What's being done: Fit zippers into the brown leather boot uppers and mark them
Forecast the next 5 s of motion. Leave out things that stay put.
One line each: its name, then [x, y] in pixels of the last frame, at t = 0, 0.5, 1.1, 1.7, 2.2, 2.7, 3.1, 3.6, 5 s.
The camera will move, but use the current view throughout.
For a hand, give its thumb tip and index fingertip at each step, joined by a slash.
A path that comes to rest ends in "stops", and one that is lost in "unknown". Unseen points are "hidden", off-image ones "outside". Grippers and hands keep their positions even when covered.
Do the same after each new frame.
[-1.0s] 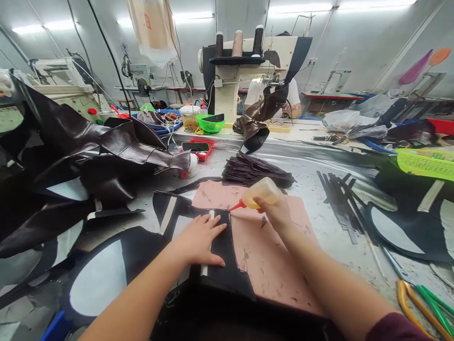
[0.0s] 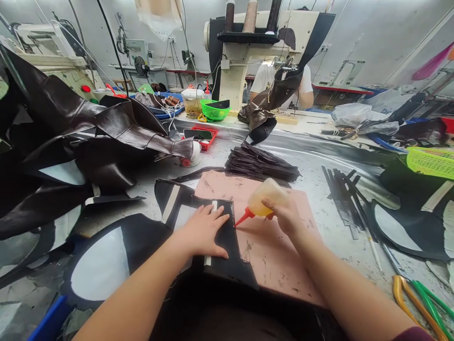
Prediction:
glue bottle with red nozzle: [265, 200] [270, 215] [281, 230] [345, 246] [342, 240] [315, 230] [257, 186] [223, 175] [244, 201]
black boot piece with white patches: [162, 242] [162, 241] [163, 243] [186, 233] [163, 221] [161, 251] [167, 240] [172, 237] [174, 235]
left hand: [227, 260]/[227, 216] [230, 265]/[229, 216] [229, 263]/[227, 216] [194, 267]/[207, 254] [195, 225]/[191, 213] [212, 248]/[211, 226] [217, 250]/[206, 213] [218, 254]/[206, 215] [219, 257]/[209, 216]
right hand: [260, 197]/[263, 195] [269, 217]/[270, 215] [280, 233]/[278, 214] [353, 241]/[329, 236] [352, 241]/[329, 230] [326, 231]/[306, 223] [254, 185]/[254, 183] [218, 175]/[225, 169] [240, 202]/[243, 198]

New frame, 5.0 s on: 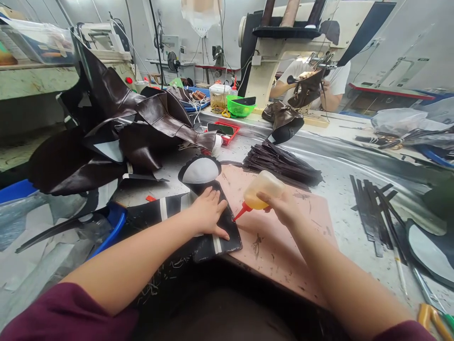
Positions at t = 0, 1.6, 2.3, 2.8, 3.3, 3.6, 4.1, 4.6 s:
glue bottle with red nozzle: [260, 192] [340, 207] [340, 207] [340, 207] [340, 207] [340, 207] [329, 206] [352, 183]
black boot piece with white patches: [192, 213] [235, 139] hidden outside outside stops
left hand: [228, 240]/[223, 203] [306, 112]/[303, 96] unknown
right hand: [257, 192]/[259, 190] outside unknown

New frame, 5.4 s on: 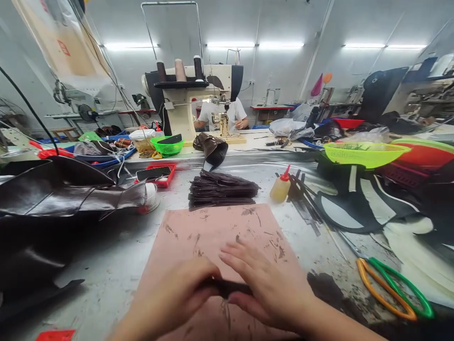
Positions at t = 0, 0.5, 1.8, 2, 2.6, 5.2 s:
brown leather boot upper with buckle: [75, 194] [75, 194] [30, 195] [41, 173] hidden [241, 235]
dark zipper: [228, 287] [240, 282] [245, 309] [245, 309] [245, 309] [215, 311]
coiled white cable on clear cup: [150, 196] [150, 196] [150, 196] [150, 196] [158, 200] [159, 189]
left hand: [207, 277]/[213, 276] [203, 283]/[205, 279] [110, 175]/[111, 174] [107, 153]/[104, 150] unknown
right hand: [237, 291]/[221, 264] [274, 277]/[268, 281] [241, 302]/[234, 294] [232, 284]/[225, 278] [159, 204]/[164, 195] unknown

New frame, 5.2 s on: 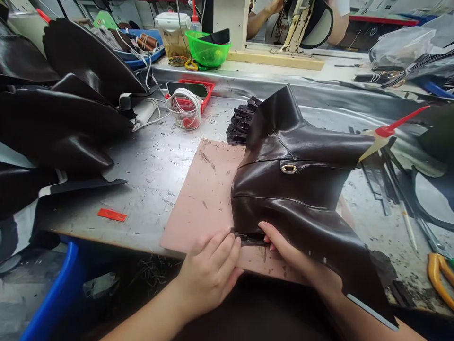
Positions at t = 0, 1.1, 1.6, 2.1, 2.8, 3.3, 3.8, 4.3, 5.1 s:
brown leather boot upper with buckle: [294, 180] [295, 181] [292, 180] [290, 176] [282, 171] [279, 170] [281, 168] [277, 163] [278, 163]
dark zipper: [254, 241] [263, 240] [274, 236] [280, 236] [296, 231] [283, 229] [283, 226] [288, 221] [285, 216]
scissors with yellow and green handles: [438, 260] [438, 260] [438, 260] [438, 260] [438, 260] [438, 260] [438, 260] [438, 260] [415, 328]
left hand: [239, 264]/[242, 242] [246, 273]/[243, 249] [265, 268]/[257, 233] [275, 294]/[276, 244] [294, 290]/[284, 246] [314, 292]/[302, 243] [328, 272]/[319, 233] [320, 263]/[316, 230] [328, 266]/[326, 227]

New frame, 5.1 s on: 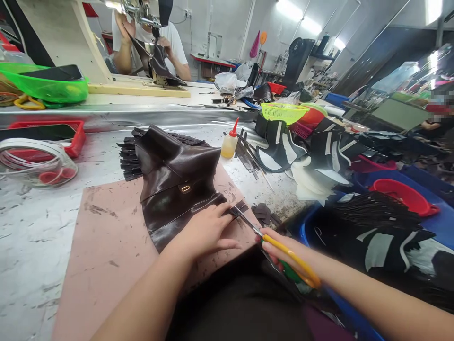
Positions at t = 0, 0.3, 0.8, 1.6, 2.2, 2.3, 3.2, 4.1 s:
brown leather boot upper with buckle: [181, 189] [180, 189] [182, 189] [186, 190] [186, 192] [186, 192] [193, 191] [205, 210]
dark zipper: [202, 229] [199, 230] [199, 234] [199, 241] [197, 248] [197, 247] [204, 246] [205, 276]
scissors with yellow and green handles: [277, 250] [266, 247] [299, 241] [295, 198] stops
left hand: [240, 247]/[232, 217] [239, 248]/[230, 221] [238, 245]/[231, 219] [231, 223]/[232, 211] [235, 221]/[232, 218] [236, 221]/[233, 218] [243, 217]/[244, 220] [272, 266]/[261, 260]
right hand: [257, 248]/[255, 245] [246, 241]/[248, 243] [282, 224]/[278, 234] [253, 199]/[244, 192] [266, 201]/[262, 202] [266, 201]/[263, 201] [246, 218]/[247, 219] [302, 242]/[302, 256]

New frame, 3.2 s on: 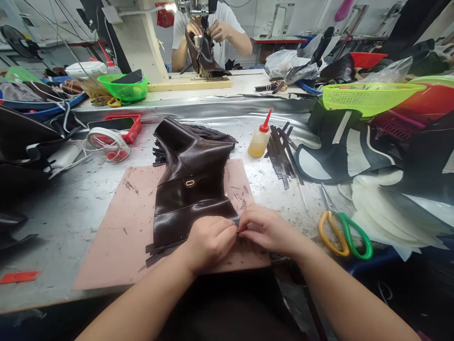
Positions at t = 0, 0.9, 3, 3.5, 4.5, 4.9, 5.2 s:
brown leather boot upper with buckle: [190, 188] [197, 210] [179, 215] [183, 277] [192, 248] [190, 249] [189, 252]
dark zipper: [184, 246] [173, 275] [158, 204] [184, 253] [160, 276] [159, 284] [162, 284]
left hand: [236, 231]/[238, 234] [245, 306]/[239, 289] [135, 214]/[134, 206] [145, 254]/[150, 246] [151, 256]/[156, 262] [145, 284]/[147, 291] [144, 309]/[156, 316]
right hand: [243, 232]/[241, 234] [297, 302]/[293, 319] [205, 221]/[184, 214] [221, 285]/[217, 268] [157, 301]/[170, 297] [161, 293]/[174, 291] [162, 295]/[177, 298]

